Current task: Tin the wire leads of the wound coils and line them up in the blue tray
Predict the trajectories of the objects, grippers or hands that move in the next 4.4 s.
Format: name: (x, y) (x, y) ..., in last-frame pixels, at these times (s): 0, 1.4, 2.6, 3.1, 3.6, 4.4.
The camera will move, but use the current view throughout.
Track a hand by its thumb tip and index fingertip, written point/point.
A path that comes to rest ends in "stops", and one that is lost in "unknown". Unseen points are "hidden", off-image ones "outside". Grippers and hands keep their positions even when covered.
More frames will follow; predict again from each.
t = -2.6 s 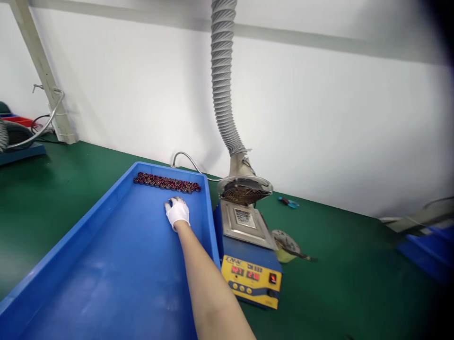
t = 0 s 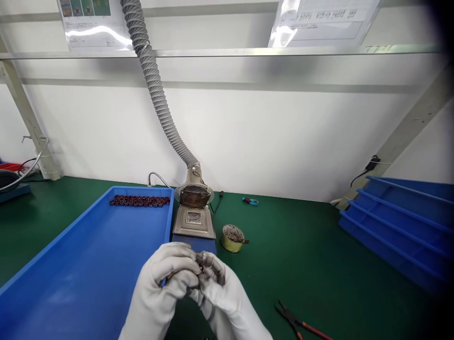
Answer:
wound copper coil with metal ring: (198, 268) (198, 268) (197, 278) (192, 280) (194, 280) (198, 280)
left hand: (190, 278)/(195, 272) (175, 268)/(179, 249) (181, 292)/(190, 267) (177, 276)/(186, 280) (178, 280)/(191, 281) (183, 283)/(188, 285)
right hand: (202, 262)/(201, 258) (209, 268)/(201, 258) (207, 277)/(195, 260) (200, 282)/(187, 259) (204, 278)/(186, 257) (202, 272)/(201, 260)

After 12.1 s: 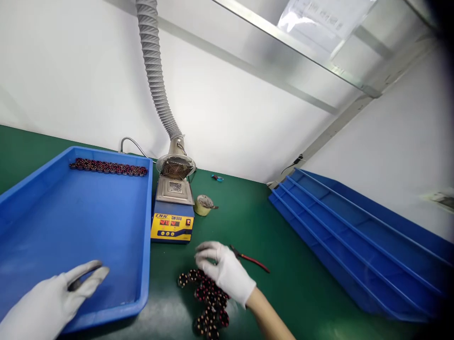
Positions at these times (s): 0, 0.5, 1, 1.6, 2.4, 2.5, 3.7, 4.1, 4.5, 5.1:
wound copper coil with metal ring: hidden (192, 243) (213, 232) (216, 244) (208, 236) (207, 234) (201, 225) (210, 225) (200, 231) (197, 232)
right hand: (197, 260)/(194, 263) (187, 246)/(189, 225) (226, 230)/(209, 215) (220, 247)/(216, 233) (215, 225)/(217, 231) (230, 222)/(232, 219) (211, 222)/(201, 211) (219, 216)/(207, 214) (210, 229)/(196, 218) (207, 229)/(190, 219)

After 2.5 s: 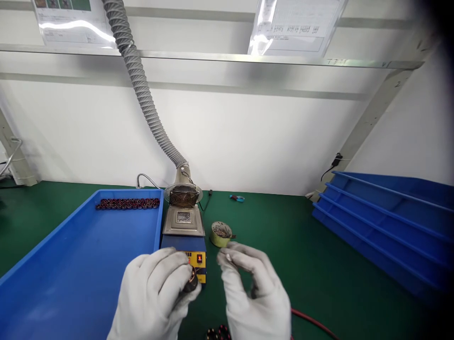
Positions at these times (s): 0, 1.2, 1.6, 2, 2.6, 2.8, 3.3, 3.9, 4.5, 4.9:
wound copper coil with metal ring: (190, 280) (185, 268) (192, 269) (180, 277) (179, 277) (188, 266) (185, 272) (186, 276) (168, 284) (172, 283)
left hand: (187, 276)/(190, 268) (153, 253)/(162, 251) (193, 281)/(190, 254) (154, 263)/(159, 266) (164, 262)/(170, 268) (185, 284)/(183, 250) (179, 282)/(181, 264) (190, 297)/(184, 263) (149, 268)/(152, 273) (159, 273)/(163, 267)
right hand: (220, 263)/(220, 259) (194, 265)/(188, 250) (201, 257)/(189, 255) (190, 274)/(179, 260) (190, 274)/(177, 261) (197, 266)/(186, 257) (192, 270)/(184, 258) (197, 275)/(183, 268) (174, 274)/(170, 266) (181, 257)/(178, 261)

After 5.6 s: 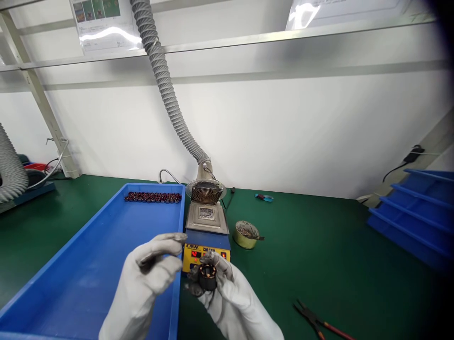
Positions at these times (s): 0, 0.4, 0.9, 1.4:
wound copper coil with metal ring: (207, 277) (209, 267) (217, 278) (218, 278)
left hand: (179, 260)/(179, 249) (182, 265)/(186, 276) (198, 260)/(196, 256) (188, 249)/(184, 242)
right hand: (211, 256)/(205, 260) (208, 269)/(217, 257) (215, 286)/(228, 286) (217, 286)/(223, 295)

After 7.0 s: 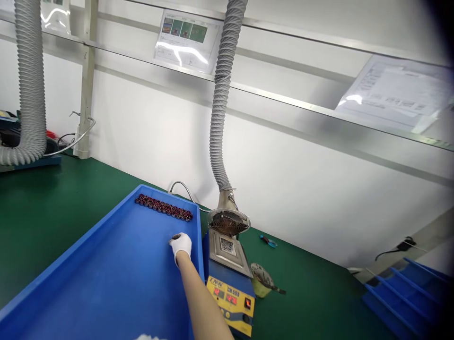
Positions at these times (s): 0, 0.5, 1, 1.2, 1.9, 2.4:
wound copper coil with metal ring: (175, 238) (191, 220) stops
right hand: (172, 233)/(173, 233) (171, 232)/(173, 229) (226, 317)/(218, 307) outside outside/(329, 329) (376, 329)/(352, 323)

